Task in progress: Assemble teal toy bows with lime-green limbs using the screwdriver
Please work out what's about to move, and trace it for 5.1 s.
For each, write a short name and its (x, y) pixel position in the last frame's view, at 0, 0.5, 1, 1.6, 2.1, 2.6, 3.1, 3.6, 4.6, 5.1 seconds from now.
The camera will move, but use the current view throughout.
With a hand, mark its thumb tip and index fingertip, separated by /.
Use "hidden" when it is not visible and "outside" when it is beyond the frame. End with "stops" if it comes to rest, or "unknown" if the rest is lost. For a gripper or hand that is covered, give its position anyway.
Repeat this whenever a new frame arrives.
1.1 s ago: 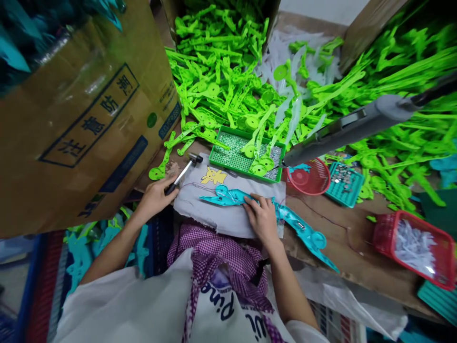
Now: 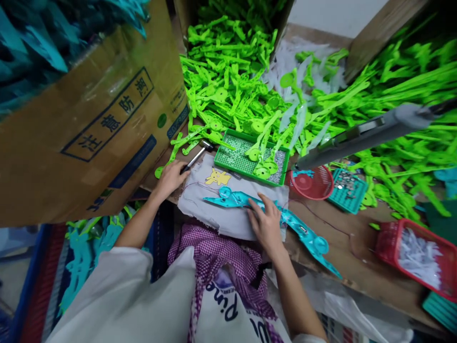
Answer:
small hammer with black handle: (194, 159) (227, 154) (291, 128) stops
lime-green bow limb: (173, 154) (173, 154) (173, 154) (192, 128) (182, 140) (177, 156) (183, 152) hidden hidden (180, 158)
left hand: (189, 170)/(187, 164) (232, 173)/(235, 166) (208, 146)/(211, 142) (195, 136)/(198, 130) (184, 154)/(188, 147) (220, 153)/(229, 147) (177, 161)/(190, 157) (217, 143)/(221, 135) (203, 134)/(201, 121) (205, 115)/(202, 105)
right hand: (250, 210)/(247, 201) (236, 187)/(237, 172) (282, 131)/(287, 123) (243, 180)/(239, 172) (231, 206)/(226, 201) (225, 210)/(221, 206) (227, 213)/(221, 209) (227, 215)/(222, 211) (226, 223)/(220, 220) (235, 228)/(228, 224)

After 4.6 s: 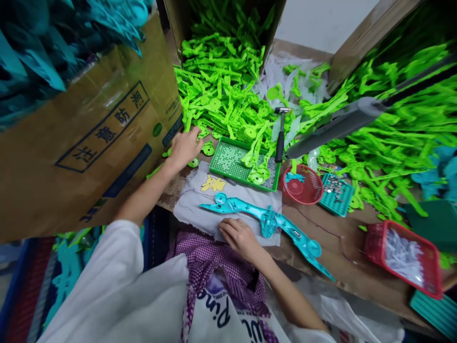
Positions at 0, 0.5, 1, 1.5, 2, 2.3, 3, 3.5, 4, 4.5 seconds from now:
lime-green bow limb: hidden hidden hidden (217, 183) (203, 207) (222, 192) (212, 186) (208, 189) stops
left hand: (198, 144)/(196, 132) (200, 126)/(196, 116) unknown
right hand: (221, 232)/(216, 228) (231, 237)/(223, 232) (226, 238)/(221, 235) (233, 231)/(231, 213) (223, 236)/(222, 234) (247, 209)/(248, 208) (225, 208)/(219, 194) (219, 210)/(210, 198) (222, 218)/(218, 200) (225, 185)/(223, 184)

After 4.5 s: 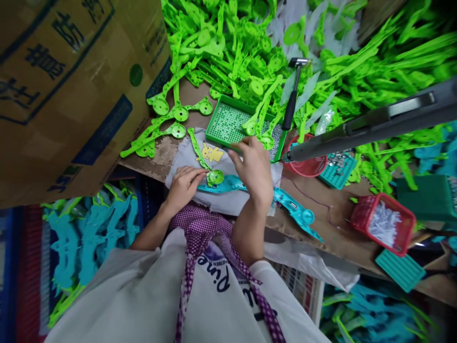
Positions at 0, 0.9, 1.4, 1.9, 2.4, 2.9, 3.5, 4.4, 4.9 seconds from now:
lime-green bow limb: (203, 160) (201, 161) (200, 170) (202, 171) (201, 171) (195, 155) (202, 171) stops
thin dark red string: (287, 178) (264, 174) (254, 171) (253, 171) (252, 172) (243, 173) (250, 173) (250, 178) (250, 179)
left hand: (205, 177)/(209, 176) (204, 174)/(207, 162) (204, 186)/(209, 174) (191, 163)/(198, 156) (193, 156)/(196, 153) (196, 155)/(196, 151) stops
right hand: (225, 152)/(222, 151) (209, 156)/(212, 161) (196, 151)/(197, 155) (197, 154)/(198, 156) (196, 153)/(199, 157) (193, 159)/(192, 159) (203, 164)/(203, 160) (203, 174)/(207, 176) (203, 173)/(208, 175)

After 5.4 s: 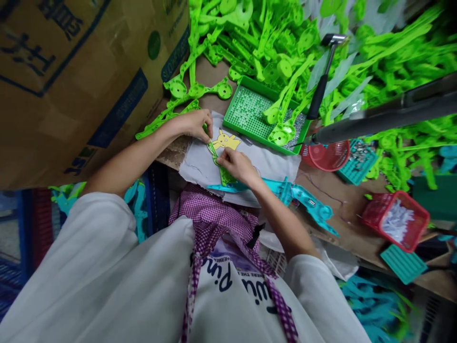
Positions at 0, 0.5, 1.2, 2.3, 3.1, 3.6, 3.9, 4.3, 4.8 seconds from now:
thin dark red string: (261, 171) (260, 176) (262, 175) (263, 176) (263, 177) (266, 177) (265, 177) (265, 177) (269, 178)
left hand: (212, 140)/(210, 136) (211, 141)/(211, 138) (218, 161)/(221, 159) (217, 160)/(217, 159) (216, 160)/(216, 160) (221, 162)/(217, 160) (222, 161)/(221, 159) (216, 164)/(230, 172) (217, 164)/(235, 174)
right hand: (218, 158)/(220, 160) (221, 165)/(217, 161) (224, 166)/(221, 161) (223, 165)/(220, 167) (227, 172)/(221, 170) (234, 176)/(229, 173) (237, 175)/(230, 172) (244, 174)/(243, 172) (250, 177)/(249, 179)

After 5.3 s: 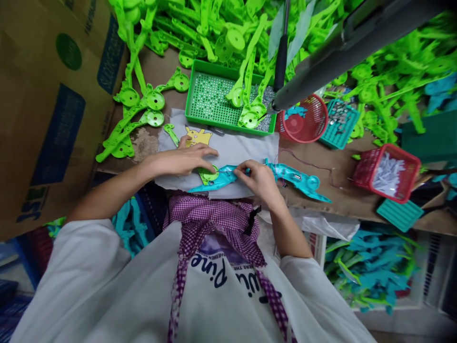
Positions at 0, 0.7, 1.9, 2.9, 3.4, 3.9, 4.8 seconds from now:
lime-green bow limb: (193, 161) (194, 160) (194, 159) (194, 159) (189, 159) (186, 153) (183, 151)
thin dark red string: (250, 169) (249, 169) (257, 166) (266, 165) (285, 155) stops
left hand: (192, 167)/(215, 175) (189, 162)/(217, 171) (208, 173)/(221, 175) (197, 161)/(226, 168) (176, 159)/(174, 150) (181, 151)/(183, 149) (179, 148)/(180, 146)
right hand: (235, 171)/(235, 173) (232, 173)/(230, 174) (248, 168)/(247, 170) (264, 170)/(265, 166) (201, 182)/(197, 169) (202, 176)/(189, 160) (189, 170)/(184, 157)

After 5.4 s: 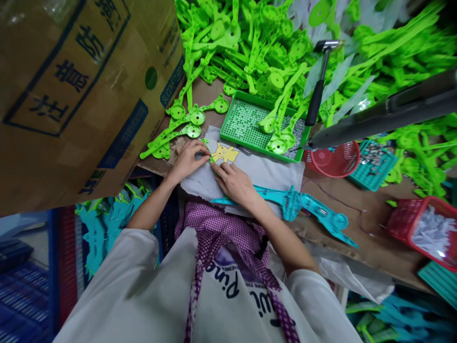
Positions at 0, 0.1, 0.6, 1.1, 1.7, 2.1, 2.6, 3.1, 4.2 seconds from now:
lime-green bow limb: (212, 161) (212, 161) (214, 157) (215, 159) (216, 161) (218, 164) (222, 171) stops
translucent white plastic blade: hidden hidden (344, 72) (344, 72) (260, 118) (196, 153) (214, 171) stops
left hand: (207, 157)/(208, 155) (207, 156)/(209, 154) (211, 106)/(215, 102) (323, 75)/(323, 74) (299, 64)/(303, 51) (205, 172)/(194, 163) (226, 184)/(212, 174) (228, 183)/(212, 174) (213, 174)/(212, 165)
right hand: (216, 177)/(210, 165) (216, 177)/(211, 165) (217, 176)/(213, 164) (216, 177)/(213, 169) (218, 176)/(213, 164) (221, 175)/(211, 167) (226, 173)/(215, 173) (226, 174)/(218, 176) (225, 174)/(214, 165)

